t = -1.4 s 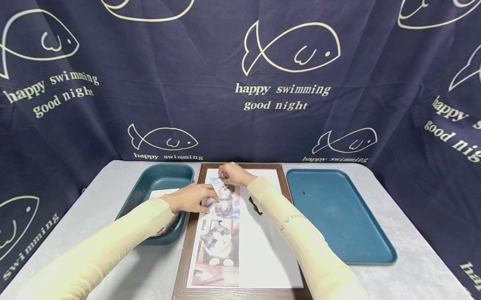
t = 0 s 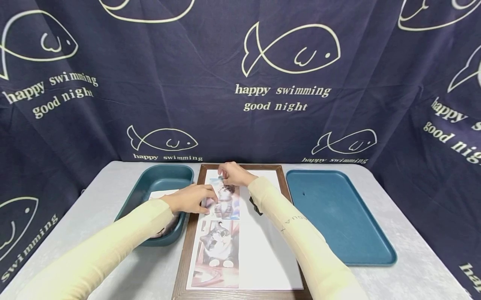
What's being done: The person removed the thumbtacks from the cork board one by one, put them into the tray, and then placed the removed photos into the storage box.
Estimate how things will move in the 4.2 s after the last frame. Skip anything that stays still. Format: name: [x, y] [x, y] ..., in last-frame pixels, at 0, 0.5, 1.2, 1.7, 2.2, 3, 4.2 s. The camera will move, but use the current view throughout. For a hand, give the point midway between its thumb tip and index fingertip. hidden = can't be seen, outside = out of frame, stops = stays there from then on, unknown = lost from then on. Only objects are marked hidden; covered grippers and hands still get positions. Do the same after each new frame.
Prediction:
small dark thumbtack: [223, 180] [224, 180] [223, 180] [222, 180] [223, 180] [226, 176] [253, 177]
right hand: [226, 179] [227, 180] [226, 180] [226, 180] [226, 180] [229, 177] [256, 176]

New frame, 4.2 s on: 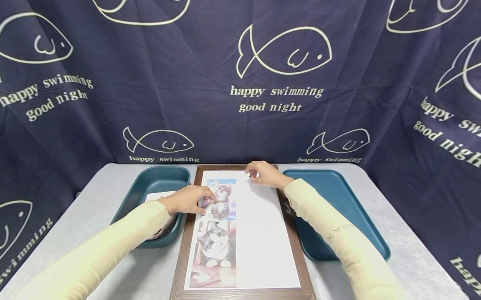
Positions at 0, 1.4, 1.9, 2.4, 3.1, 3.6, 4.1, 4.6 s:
small dark thumbtack: [249, 177] [295, 182] [296, 182] [298, 184] hidden hidden hidden hidden
right hand: [252, 176] [299, 181] [301, 183] [302, 182] [289, 177] [271, 178] [256, 180] [246, 181]

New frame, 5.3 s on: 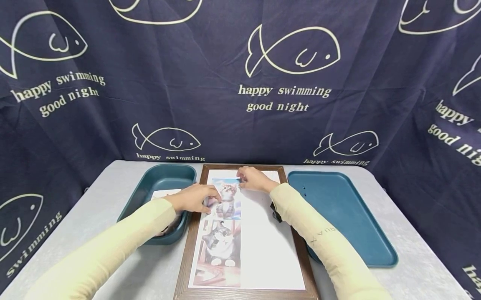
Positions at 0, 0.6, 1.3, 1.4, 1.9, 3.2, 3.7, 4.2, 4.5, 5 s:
left hand: [220, 208] [220, 208] [220, 204] [219, 201] [211, 189] [152, 178] [141, 184] [141, 190] stops

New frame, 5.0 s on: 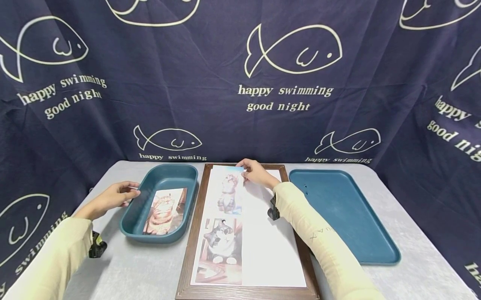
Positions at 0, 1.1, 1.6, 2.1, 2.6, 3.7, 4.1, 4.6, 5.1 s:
kitten photo with blue sky: [226, 190] [217, 185] [202, 190] [188, 193] [172, 196] [168, 204] [168, 206] [170, 207] [169, 209]
right hand: [244, 171] [234, 165] [220, 168] [206, 170] [192, 173] [185, 179] stops

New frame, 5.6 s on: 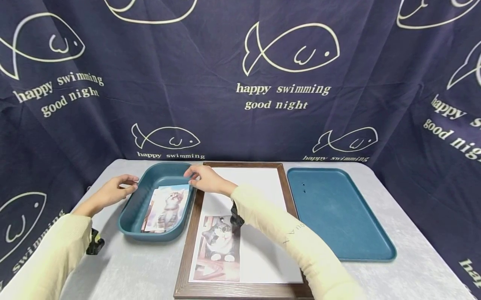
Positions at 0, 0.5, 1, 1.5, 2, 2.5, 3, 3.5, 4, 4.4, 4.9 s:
left hand: [141, 184] [146, 178] [163, 183] [174, 188] [187, 196] [197, 207] [203, 220] [207, 233] [212, 242] [213, 246] [213, 247]
right hand: [191, 180] [205, 180] [218, 189] [223, 199] [226, 210] [228, 217] [228, 218] [226, 218] stops

